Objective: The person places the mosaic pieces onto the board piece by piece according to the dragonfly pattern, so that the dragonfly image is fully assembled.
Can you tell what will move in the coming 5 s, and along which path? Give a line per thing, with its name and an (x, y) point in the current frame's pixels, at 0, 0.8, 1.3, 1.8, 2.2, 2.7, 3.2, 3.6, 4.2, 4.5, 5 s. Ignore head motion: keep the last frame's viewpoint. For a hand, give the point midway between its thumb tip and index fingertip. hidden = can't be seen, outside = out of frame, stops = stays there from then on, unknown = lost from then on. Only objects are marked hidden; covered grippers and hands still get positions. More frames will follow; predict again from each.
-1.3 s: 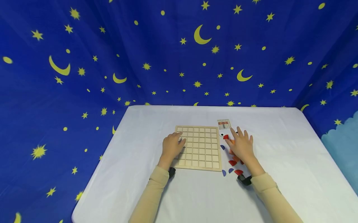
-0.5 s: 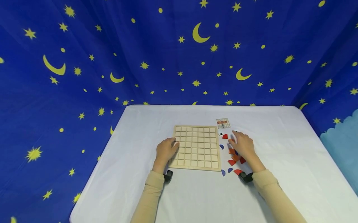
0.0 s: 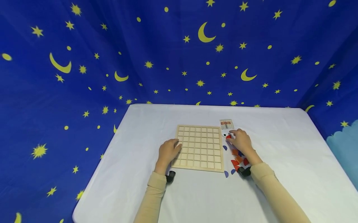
white eye tile: (225, 134) (225, 134) (225, 134) (222, 131) (215, 129) (205, 129) (198, 131) (196, 132) (194, 134) stops
left hand: (178, 142) (178, 143) (176, 144) (174, 146) stops
right hand: (227, 136) (224, 136) (224, 135) (221, 132) (214, 130) (204, 130) (197, 132) (195, 134) stops

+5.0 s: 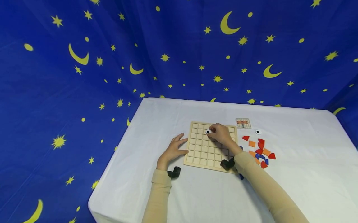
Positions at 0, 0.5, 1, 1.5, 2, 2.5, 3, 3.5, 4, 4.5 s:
right hand: (207, 133) (207, 134) (206, 133) (205, 132) (206, 132) (206, 131) (217, 126) (225, 126) (236, 126) (248, 127)

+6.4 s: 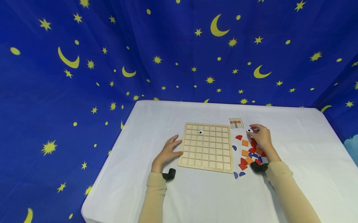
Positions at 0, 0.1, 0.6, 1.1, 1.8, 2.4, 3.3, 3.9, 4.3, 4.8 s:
white eye tile: (249, 131) (248, 130) (240, 127) (229, 128) (216, 130) (209, 131) stops
right hand: (248, 129) (247, 129) (239, 126) (228, 126) (215, 129) (207, 131) (202, 134) (204, 133) (204, 132) (210, 131)

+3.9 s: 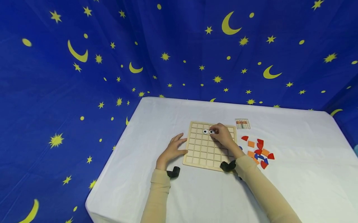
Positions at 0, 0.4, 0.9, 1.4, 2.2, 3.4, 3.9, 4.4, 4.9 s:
red quarter-circle tile: (245, 138) (245, 138) (245, 138) (245, 138) (245, 138) (245, 138) (245, 138) (235, 134) (221, 134)
right hand: (209, 132) (210, 132) (216, 131) (226, 131) (236, 137) (244, 137) (244, 137) (235, 133) (220, 132)

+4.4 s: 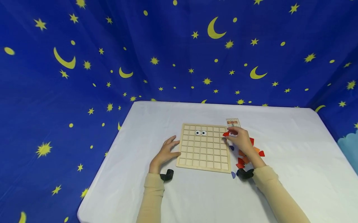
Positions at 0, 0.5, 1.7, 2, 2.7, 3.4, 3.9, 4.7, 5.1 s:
red quarter-circle tile: (226, 134) (212, 134) (198, 138) stops
right hand: (226, 132) (212, 133) (197, 137) (197, 138) (196, 138) (195, 140) (198, 137) (213, 138) (230, 136)

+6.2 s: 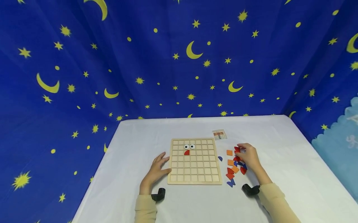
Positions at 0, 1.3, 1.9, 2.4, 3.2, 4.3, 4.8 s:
red quarter-circle tile: (237, 154) (237, 154) (235, 149) (234, 149) (219, 147) (195, 151) (192, 153)
right hand: (235, 149) (237, 149) (233, 148) (233, 149) (218, 146) (194, 151) (191, 152)

